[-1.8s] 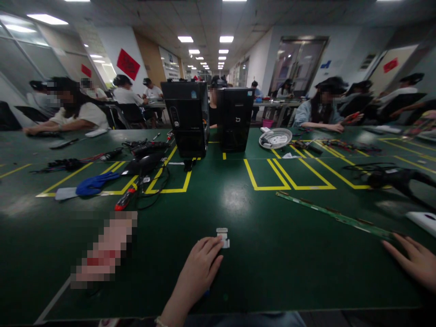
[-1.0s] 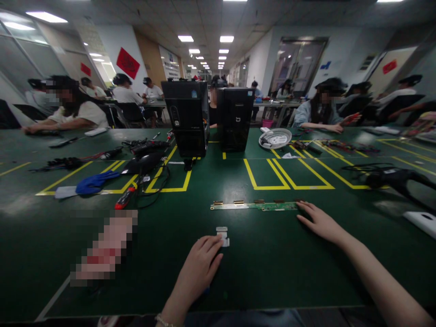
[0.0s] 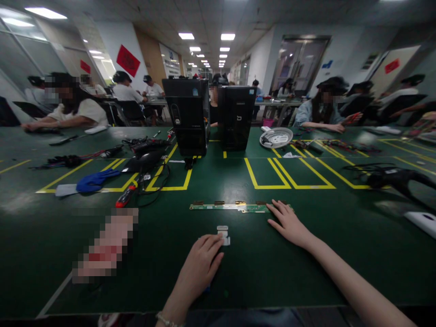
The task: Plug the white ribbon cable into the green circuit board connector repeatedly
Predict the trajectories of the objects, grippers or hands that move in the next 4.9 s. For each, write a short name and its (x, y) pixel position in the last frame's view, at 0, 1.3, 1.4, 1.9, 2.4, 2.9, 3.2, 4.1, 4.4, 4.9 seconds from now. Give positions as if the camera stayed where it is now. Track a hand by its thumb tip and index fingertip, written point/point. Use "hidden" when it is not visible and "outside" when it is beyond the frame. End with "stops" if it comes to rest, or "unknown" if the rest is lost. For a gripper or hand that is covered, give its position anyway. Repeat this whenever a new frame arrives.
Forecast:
long green circuit board: (238, 208) (212, 210) stops
white ribbon cable: (220, 241) (220, 241) (221, 241) (219, 235) stops
left hand: (220, 253)/(227, 240) (221, 253)/(227, 240) (222, 253)/(228, 240) (236, 250)/(240, 236) (239, 248)/(238, 228) (243, 250)/(237, 228) (243, 250)/(237, 228) (244, 250)/(237, 227) (246, 251)/(237, 227) (241, 242)/(239, 226)
right hand: (268, 220)/(267, 205) (246, 219)/(240, 214) (246, 221)/(239, 214) (245, 226)/(237, 215) (246, 226)/(237, 215) (245, 226)/(236, 215) (245, 227)/(236, 215) stops

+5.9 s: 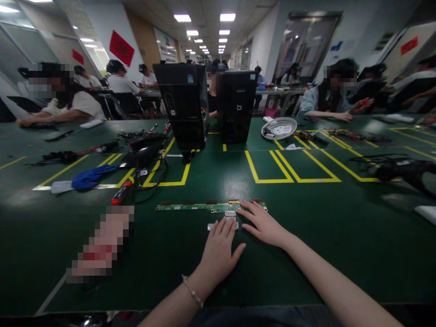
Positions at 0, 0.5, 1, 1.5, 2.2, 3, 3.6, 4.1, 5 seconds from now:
left hand: (243, 243)/(237, 222) (244, 243)/(236, 222) (240, 241)/(237, 222) (238, 241)/(237, 222) (235, 240)/(239, 222) (236, 236)/(239, 219) (213, 218)/(216, 214) (189, 235)/(192, 228) (184, 244)/(187, 233)
right hand: (243, 226)/(235, 211) (243, 227)/(236, 211) (243, 228)/(236, 211) (243, 228)/(236, 211) (244, 229)/(236, 210) (243, 225)/(236, 210) (244, 225)/(236, 211) (246, 219)/(234, 214) (239, 237)/(228, 219)

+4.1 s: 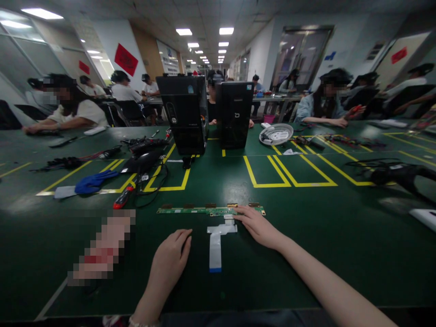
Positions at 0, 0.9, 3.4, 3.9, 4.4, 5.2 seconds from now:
long green circuit board: (211, 211) (209, 212) (349, 196) (350, 196) (356, 201) (356, 201)
white ribbon cable: (217, 238) (217, 238) (339, 206) (339, 208) (339, 208) (334, 223)
left hand: (189, 239)/(191, 232) (183, 248)/(186, 237) stops
right hand: (244, 223)/(232, 218) (237, 241)/(227, 223) (360, 220)/(362, 221) (358, 222)/(363, 225) (355, 226)/(358, 220) (344, 227)/(342, 219)

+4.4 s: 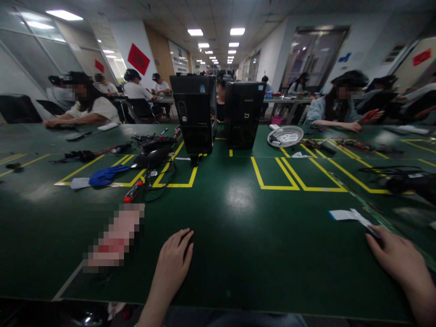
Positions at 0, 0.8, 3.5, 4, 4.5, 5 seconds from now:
long green circuit board: (367, 205) (367, 205) (357, 215) (335, 213) (319, 212) (231, 212)
white ribbon cable: (351, 215) (344, 230) (222, 238) (222, 237) (222, 238) (231, 246)
left hand: (190, 244)/(193, 232) (190, 244)/(193, 232) (232, 259)/(235, 243) (233, 260)/(236, 243) (233, 259)/(236, 243) (245, 271)/(249, 255)
right hand: (368, 234)/(370, 229) (356, 235)/(353, 226) (366, 254)/(390, 262) unknown

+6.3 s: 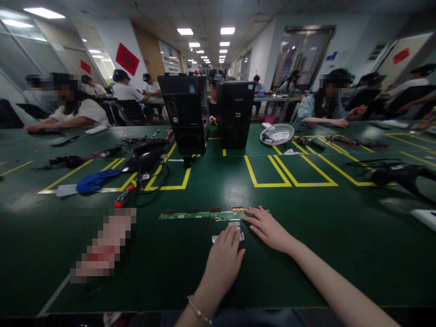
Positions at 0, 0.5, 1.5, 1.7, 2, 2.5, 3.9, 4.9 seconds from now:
left hand: (240, 247)/(241, 229) (242, 246)/(241, 230) (243, 247)/(242, 229) (244, 248)/(242, 229) (243, 249)/(241, 228) (242, 248)/(242, 228) (196, 242)/(198, 232) (198, 240)/(201, 229)
right hand: (251, 226)/(241, 218) (251, 227)/(241, 219) (249, 230)/(241, 219) (250, 231)/(241, 220) (251, 231)/(241, 219) (252, 231)/(241, 219) (252, 228)/(241, 219) (249, 254)/(237, 230)

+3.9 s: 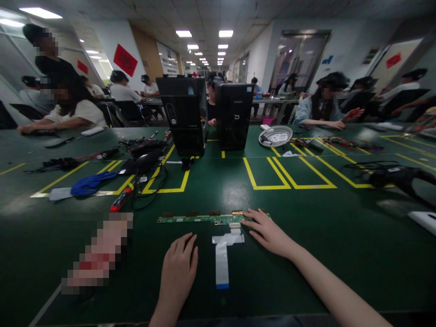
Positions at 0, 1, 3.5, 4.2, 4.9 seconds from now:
long green circuit board: (214, 219) (213, 220) (360, 197) (363, 198) (373, 207)
white ribbon cable: (223, 249) (225, 249) (352, 208) (355, 213) (325, 221)
right hand: (252, 232)/(241, 223) (249, 259)/(236, 234) (374, 222)/(378, 220) (377, 222)/(389, 222) (342, 229)/(338, 223)

